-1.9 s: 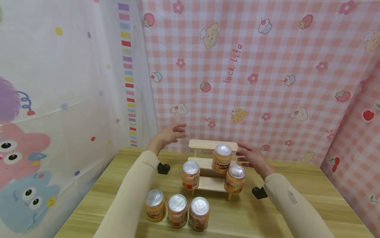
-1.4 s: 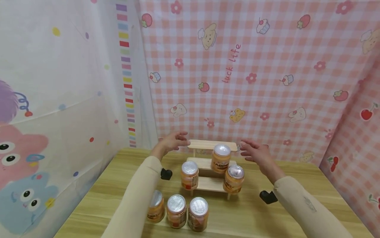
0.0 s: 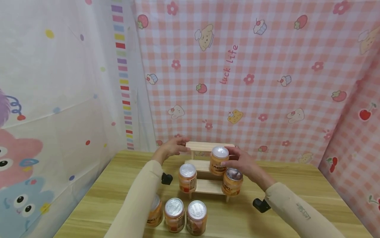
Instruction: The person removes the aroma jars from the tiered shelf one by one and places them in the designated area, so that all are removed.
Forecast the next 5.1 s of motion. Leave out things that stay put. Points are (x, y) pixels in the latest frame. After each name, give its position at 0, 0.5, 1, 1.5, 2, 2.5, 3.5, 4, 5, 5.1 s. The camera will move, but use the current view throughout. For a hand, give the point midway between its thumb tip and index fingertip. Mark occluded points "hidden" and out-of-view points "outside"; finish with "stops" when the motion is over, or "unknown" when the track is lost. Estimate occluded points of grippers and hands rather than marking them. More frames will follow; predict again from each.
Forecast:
orange jar with silver lid: (219, 161) (219, 161) (218, 159) (218, 152) (217, 147) (218, 156) (226, 201) (225, 214) (219, 220) (219, 220)
right hand: (219, 153) (217, 153) (216, 153) (215, 147) (215, 141) (215, 149) (223, 193) (223, 205) (217, 212) (217, 211)

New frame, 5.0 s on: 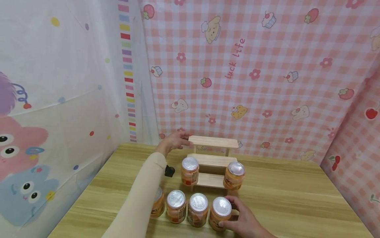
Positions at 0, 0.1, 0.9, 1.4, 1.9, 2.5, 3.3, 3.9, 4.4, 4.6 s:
orange jar with silver lid: (234, 176) (234, 176) (234, 176) (234, 176) (234, 176) (235, 176) (235, 176) (239, 177) (242, 181) (242, 186)
right hand: (219, 206) (219, 205) (227, 194) (237, 173) (240, 166) (232, 168) (232, 168) (235, 170) (238, 175) (240, 180)

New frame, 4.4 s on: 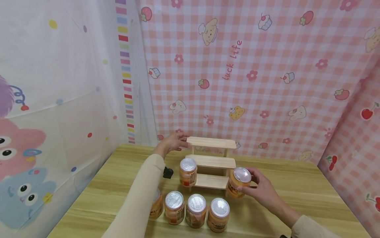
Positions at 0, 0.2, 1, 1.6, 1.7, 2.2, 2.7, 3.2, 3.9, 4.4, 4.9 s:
orange jar with silver lid: (239, 182) (240, 187) (242, 207) (242, 212) stops
right hand: (236, 176) (237, 180) (240, 198) (240, 203) (240, 204) (240, 204) (239, 202) (235, 185) (224, 165) (210, 156) (198, 158)

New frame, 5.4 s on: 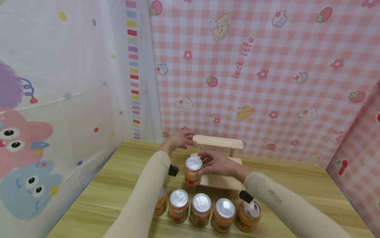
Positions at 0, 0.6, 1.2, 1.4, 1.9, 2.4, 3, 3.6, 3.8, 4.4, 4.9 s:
orange jar with silver lid: (193, 171) (193, 170) (193, 171) (194, 172) (200, 168) (212, 163) (236, 163) (260, 169) (266, 172) (271, 185) (272, 198)
right hand: (197, 162) (193, 165) (192, 166) (192, 166) (198, 163) (212, 157) (236, 156) (259, 161) (265, 163) (269, 177) (271, 190)

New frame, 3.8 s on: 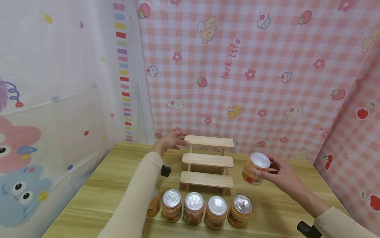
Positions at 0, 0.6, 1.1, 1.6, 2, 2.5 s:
orange jar with silver lid: (256, 169) (261, 181) (263, 194) (264, 204) (264, 208) (263, 210)
right hand: (254, 160) (259, 174) (261, 186) (261, 196) (262, 200) (262, 200)

